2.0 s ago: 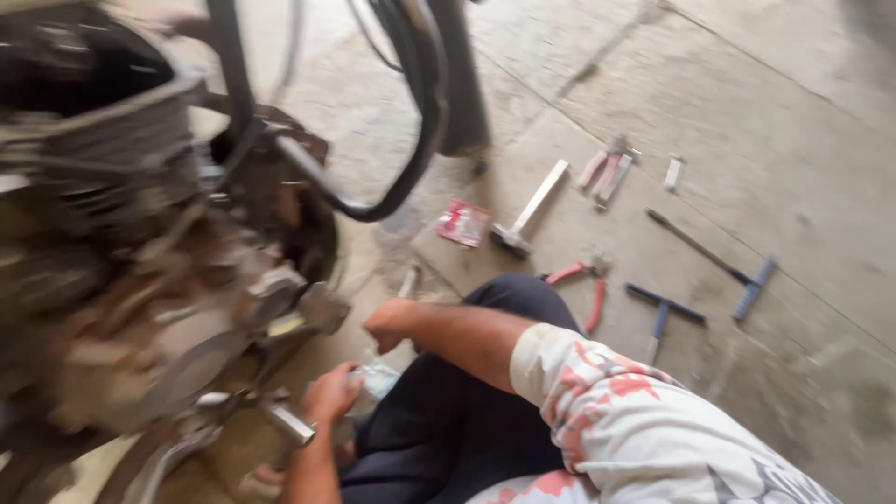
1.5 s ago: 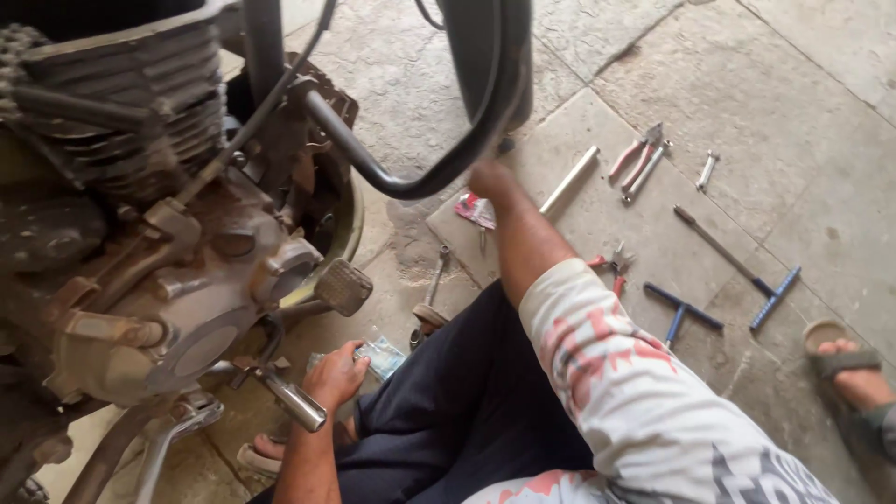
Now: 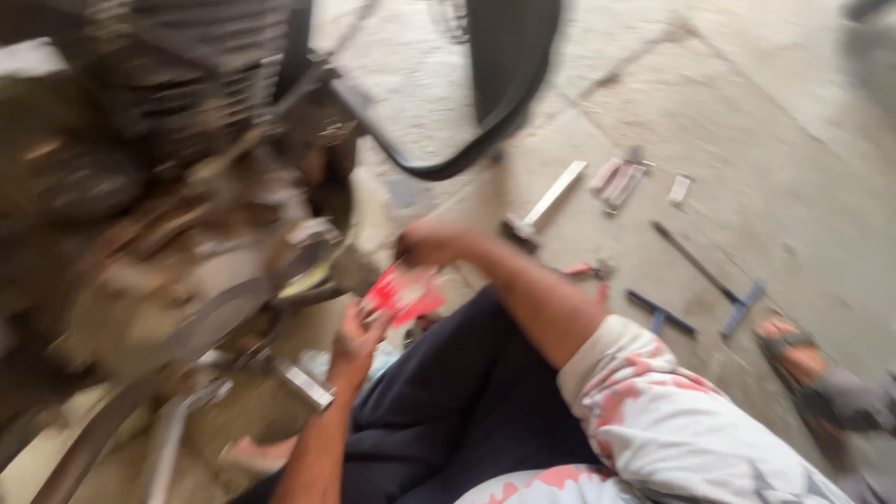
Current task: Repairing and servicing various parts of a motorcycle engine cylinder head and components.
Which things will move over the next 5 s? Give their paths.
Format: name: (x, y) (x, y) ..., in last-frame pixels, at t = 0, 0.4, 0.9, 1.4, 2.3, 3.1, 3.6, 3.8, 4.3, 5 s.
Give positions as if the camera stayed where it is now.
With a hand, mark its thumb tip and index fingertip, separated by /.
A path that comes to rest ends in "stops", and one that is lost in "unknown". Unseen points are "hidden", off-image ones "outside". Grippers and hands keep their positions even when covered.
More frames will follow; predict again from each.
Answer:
small red and clear plastic parts packet: (403, 295) (424, 324) (400, 335) (383, 335) (372, 350) (363, 353) (357, 364) (358, 367) (350, 373) (378, 391)
left hand: (385, 318)/(376, 306) (382, 313)/(385, 311) (367, 324)/(368, 320) (368, 315)/(368, 313) (355, 316)/(362, 297) (352, 331)/(355, 323) (359, 324)/(360, 327) (353, 319)/(356, 330) (348, 314)/(354, 323) (368, 323)/(374, 335)
right hand: (407, 267)/(403, 262) (393, 310)/(394, 302) (391, 310)/(386, 304) (379, 311)/(367, 289) (377, 323)/(375, 316) (373, 348)/(371, 339) (372, 350)/(382, 341) (369, 347)/(379, 338) (362, 354)/(370, 341) (386, 382)/(389, 367)

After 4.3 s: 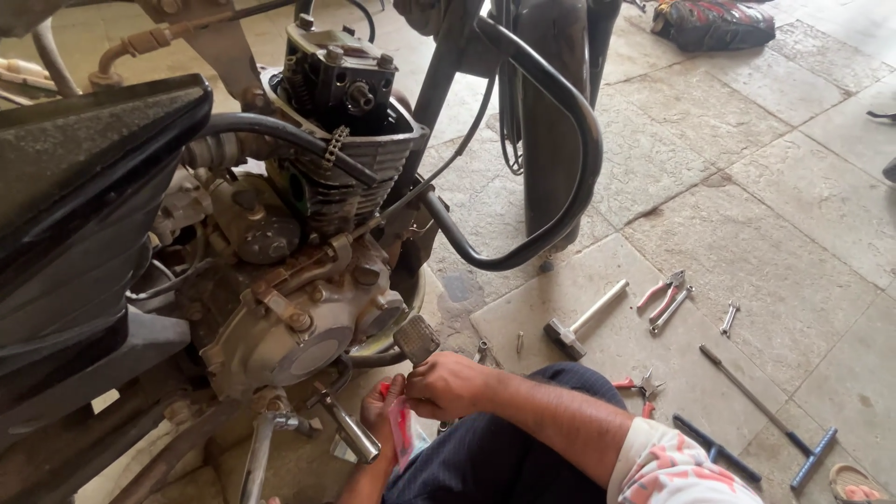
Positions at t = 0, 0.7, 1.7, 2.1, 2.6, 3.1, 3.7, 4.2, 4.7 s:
small red and clear plastic parts packet: (399, 423) (413, 456) (389, 455) (401, 460) (398, 443) (387, 422) (384, 423) (399, 434) (375, 436)
combination pliers with faded red handles: (662, 293) (662, 293) (685, 284) (686, 302) (619, 307) (430, 393) (427, 395) (420, 404) (447, 416)
left hand: (399, 378)/(402, 387) (412, 392)/(416, 404) (390, 407)/(390, 426) (406, 414)/(406, 440) (387, 382)/(399, 412) (381, 370)/(384, 399) (390, 368)/(381, 397) (382, 371)/(379, 399) (352, 377)/(351, 404)
right hand: (410, 410)/(418, 400) (424, 446)/(429, 432) (660, 294)/(674, 300) (669, 300)/(678, 296) (637, 356)/(624, 338) (502, 371)/(448, 345) (474, 384)/(458, 358) (471, 392)/(461, 365) (488, 401)/(469, 379)

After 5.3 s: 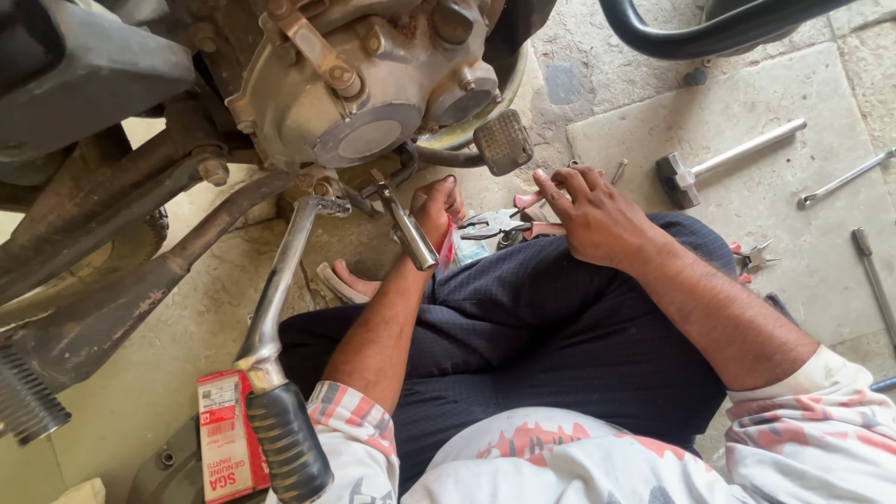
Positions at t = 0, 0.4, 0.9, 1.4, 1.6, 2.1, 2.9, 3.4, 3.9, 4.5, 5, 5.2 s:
small red and clear plastic parts packet: (448, 248) (449, 244) (446, 256) (450, 257) (453, 253) (443, 260) (459, 261) (470, 270) (506, 230) (488, 208) (496, 228) (484, 227)
combination pliers with faded red handles: (507, 221) (511, 219) (498, 225) (493, 229) (491, 230) (522, 217) (513, 261) (486, 296) (510, 201) (591, 191) (599, 140) (563, 179)
left hand: (448, 179)/(442, 208) (457, 182)/(451, 210) (447, 178)/(452, 205) (435, 183)/(440, 208) (435, 188)/(440, 197) (437, 189)/(429, 219) (443, 181)/(453, 208) (499, 196)/(530, 225) (498, 212)/(498, 200) (481, 192)/(482, 190) (486, 200)/(489, 199) (484, 201)/(482, 200)
right hand: (562, 218)/(539, 171) (575, 208)/(543, 164) (542, 222)/(534, 186) (533, 232)/(530, 205) (525, 235)/(533, 207) (575, 233)/(555, 205) (522, 256)/(515, 230) (513, 274)/(488, 243) (536, 217)/(528, 183) (603, 198)/(601, 157) (594, 190)/(584, 177) (577, 203)/(570, 197)

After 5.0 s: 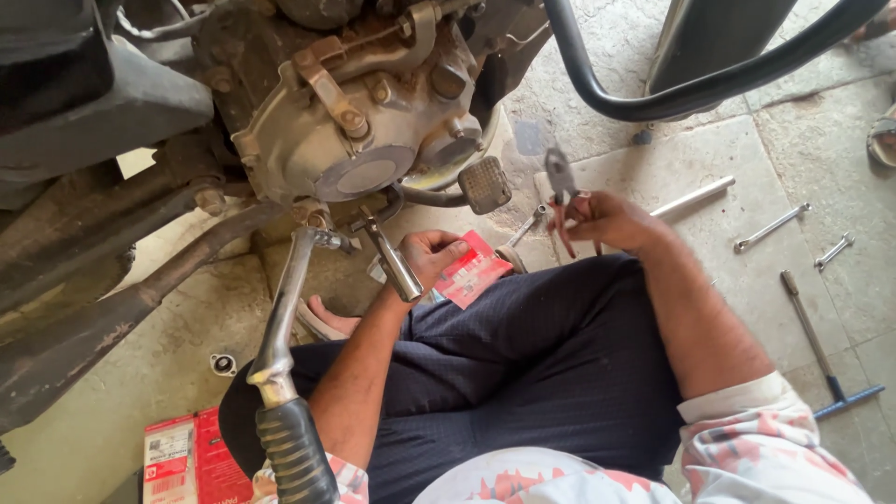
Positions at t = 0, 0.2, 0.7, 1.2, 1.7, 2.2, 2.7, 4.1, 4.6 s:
small red and clear plastic parts packet: (472, 270) (460, 269) (457, 270) (455, 275) (458, 254) (469, 268) (496, 285) (474, 292) (465, 296)
combination pliers with faded red handles: (564, 193) (533, 227) (505, 232) (493, 242) (484, 240) (486, 236) (518, 217) (508, 249) (503, 257)
left hand: (462, 244)/(465, 243) (461, 245)/(458, 244) (458, 244)/(453, 244) (458, 246)/(452, 249) (460, 243)/(451, 241) (462, 237)/(456, 245) (494, 256)/(494, 254) (487, 265)/(463, 258) (484, 270)/(469, 270)
right hand: (561, 237)/(552, 225) (546, 248)/(538, 243) (541, 264)/(514, 246) (529, 262)/(521, 251) (503, 261)/(512, 241) (503, 255)/(507, 240) (522, 243)/(526, 234) (548, 271)/(502, 231) (540, 282)/(496, 238)

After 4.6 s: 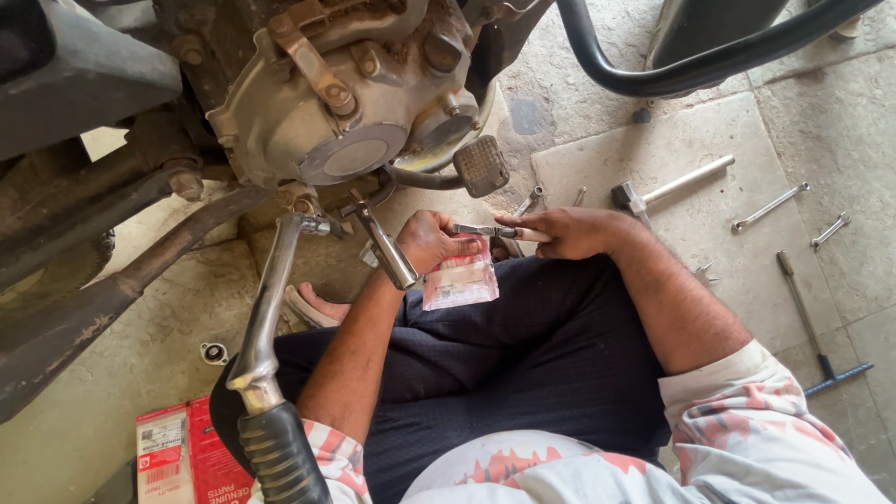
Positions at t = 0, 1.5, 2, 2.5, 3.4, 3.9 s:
small red and clear plastic parts packet: (461, 273) hidden hidden (444, 271) (493, 245) (499, 255)
combination pliers with faded red handles: (500, 232) hidden (479, 216) (483, 223) (558, 206) (526, 195)
right hand: (538, 258)/(492, 213) (501, 237)/(496, 222) (522, 235)/(518, 227) (565, 227)/(564, 230) (572, 214)/(576, 218) (520, 240)/(511, 225)

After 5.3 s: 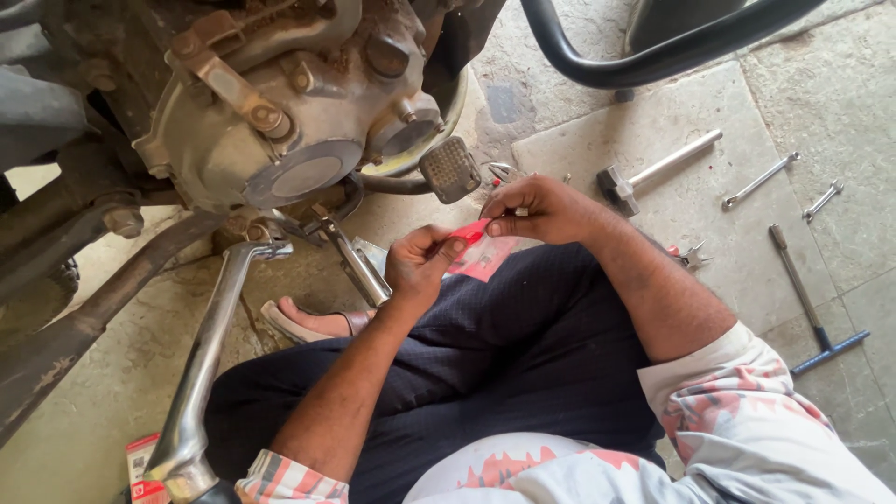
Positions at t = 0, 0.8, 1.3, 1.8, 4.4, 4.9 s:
small red and clear plastic parts packet: (480, 251) (474, 248) (452, 232) (448, 255) (552, 458) (524, 355)
left hand: (463, 243)/(463, 239) (454, 236)/(451, 231) (424, 232)/(425, 226) unknown
right hand: (492, 236)/(488, 225) (496, 242)/(493, 227) (470, 236)/(461, 222) (461, 250)/(445, 235) (688, 435)/(689, 409) (615, 311)/(586, 284)

